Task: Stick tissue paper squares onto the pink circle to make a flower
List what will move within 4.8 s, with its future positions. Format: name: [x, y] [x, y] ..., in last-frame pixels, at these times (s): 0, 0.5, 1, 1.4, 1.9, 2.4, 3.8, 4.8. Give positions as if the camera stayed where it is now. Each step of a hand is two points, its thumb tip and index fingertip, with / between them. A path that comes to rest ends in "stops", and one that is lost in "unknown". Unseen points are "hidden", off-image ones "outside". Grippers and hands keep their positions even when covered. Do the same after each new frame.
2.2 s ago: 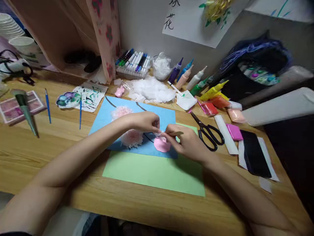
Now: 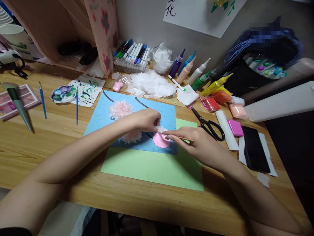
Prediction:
wooden craft stick: [179, 138] [180, 132] [179, 132] [180, 132] [180, 131] [178, 132] [180, 131] [179, 128]
right hand: [171, 137]/[163, 139] [176, 127]/[173, 137] [175, 127]/[172, 138] [175, 126]/[174, 140] [176, 126]/[174, 139] [173, 127]/[172, 138] [175, 125]/[174, 138] [175, 121]/[172, 133]

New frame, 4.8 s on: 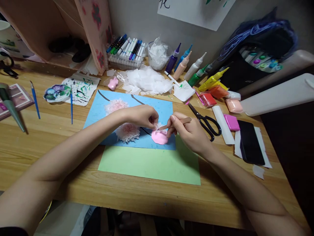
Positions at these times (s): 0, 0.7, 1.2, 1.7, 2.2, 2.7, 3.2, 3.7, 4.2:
wooden craft stick: [175, 124] [173, 126] [176, 126] [175, 127] [196, 119] [180, 121] [180, 122] [180, 122] [171, 145]
white tissue paper square: hidden hidden hidden hidden hidden [130, 88] [132, 86] [133, 86] [136, 76]
left hand: [154, 128]/[154, 128] [156, 126]/[154, 127] [158, 123]/[154, 127] [158, 123]/[154, 127] [158, 117]/[153, 125] [126, 87]/[126, 86] [133, 86]/[131, 89] [134, 83]/[132, 85] [142, 79]/[138, 72]
right hand: [170, 117]/[168, 129] [168, 120]/[168, 131] [170, 119]/[169, 131] [169, 120]/[169, 131] [194, 107]/[184, 122] [185, 110]/[181, 122] [186, 111]/[180, 123] [186, 110]/[181, 123] [172, 148]/[165, 151]

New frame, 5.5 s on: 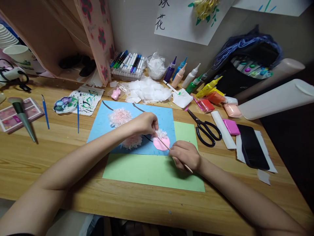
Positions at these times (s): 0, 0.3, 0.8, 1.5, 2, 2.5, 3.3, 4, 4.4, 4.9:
wooden craft stick: [175, 155] [174, 152] [172, 136] [171, 132] [171, 131] [170, 128] [169, 129] [173, 130] [170, 129] [173, 128]
left hand: [155, 137]/[156, 131] [154, 133]/[156, 130] [156, 133]/[158, 131] [157, 133]/[158, 131] [158, 131]/[158, 131] [159, 129]/[158, 131] [161, 127]/[159, 131] [158, 132]/[159, 132] [159, 131]/[158, 133] [155, 135]/[159, 131]
right hand: [173, 156]/[169, 159] [172, 154]/[168, 157] [168, 131]/[169, 143] [165, 127]/[167, 141] [162, 129]/[163, 141] [161, 129]/[161, 135] [161, 133]/[160, 136] [162, 133]/[161, 135] stops

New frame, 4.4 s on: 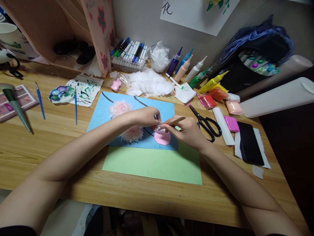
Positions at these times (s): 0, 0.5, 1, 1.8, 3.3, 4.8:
wooden craft stick: [172, 123] [175, 123] [175, 124] [177, 132] [182, 131] [179, 130]
left hand: [160, 125]/[158, 127] [156, 129]/[160, 125] [156, 129]/[160, 126] [157, 131]/[160, 125] [151, 100]/[149, 103] [133, 75]/[132, 79]
right hand: [163, 126]/[162, 128] [164, 125]/[162, 129] [165, 126]/[163, 130] [168, 130]/[162, 133] [174, 129]/[166, 134] [172, 128]/[164, 134]

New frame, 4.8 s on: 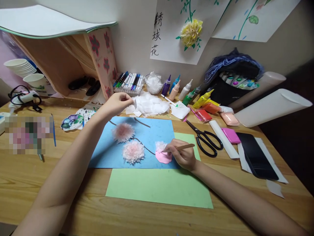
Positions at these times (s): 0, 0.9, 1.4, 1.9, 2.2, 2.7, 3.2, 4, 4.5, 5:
wooden craft stick: [178, 148] [188, 152] [178, 147] [181, 145] [178, 146] [179, 138] [189, 138] [186, 130] [187, 130] [187, 138]
white tissue paper square: [135, 102] [164, 149] [162, 147] [162, 147] [161, 147] [162, 146] [162, 146] [162, 146] [162, 146] hidden
white tissue paper square: hidden hidden hidden hidden hidden hidden hidden [137, 113] [154, 117] [168, 136]
left hand: [133, 102]/[132, 105] [158, 146]/[158, 148] [152, 138]/[152, 141] [150, 139]/[151, 141] [150, 139]/[152, 141] [150, 139]/[151, 141] [148, 135]/[149, 137] [137, 113]/[135, 115] [152, 117]/[151, 120] [168, 132]/[165, 136]
right hand: [171, 147]/[165, 153] [178, 148]/[170, 154] [170, 144]/[166, 150] [172, 142]/[167, 149] [169, 144]/[166, 150] [172, 136]/[169, 148] [182, 134]/[174, 140] [183, 126]/[175, 132] [181, 127]/[174, 126] [173, 135]/[176, 135]

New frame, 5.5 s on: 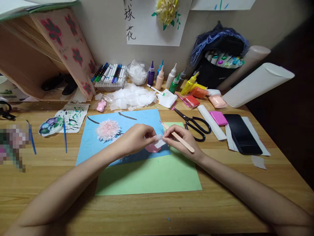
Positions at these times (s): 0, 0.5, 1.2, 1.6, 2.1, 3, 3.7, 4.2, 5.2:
wooden craft stick: [179, 138] [180, 139] [184, 138] [177, 136] [169, 133] [179, 137] [175, 125] [168, 131] [175, 139]
white tissue paper square: [159, 142] [163, 141] [163, 137] [160, 139] [156, 138] stops
left hand: [159, 138]/[155, 143] [160, 141]/[159, 142] [163, 137]/[158, 136] [156, 138]/[159, 134] [150, 126]/[151, 127] [145, 128]/[148, 126] stops
right hand: [164, 139]/[166, 138] [167, 142]/[170, 141] [171, 140]/[174, 138] [167, 137]/[167, 136] [162, 134]/[160, 130] [172, 130]/[169, 144] [165, 118]/[171, 135] [158, 125]/[166, 138] [166, 133]/[171, 145]

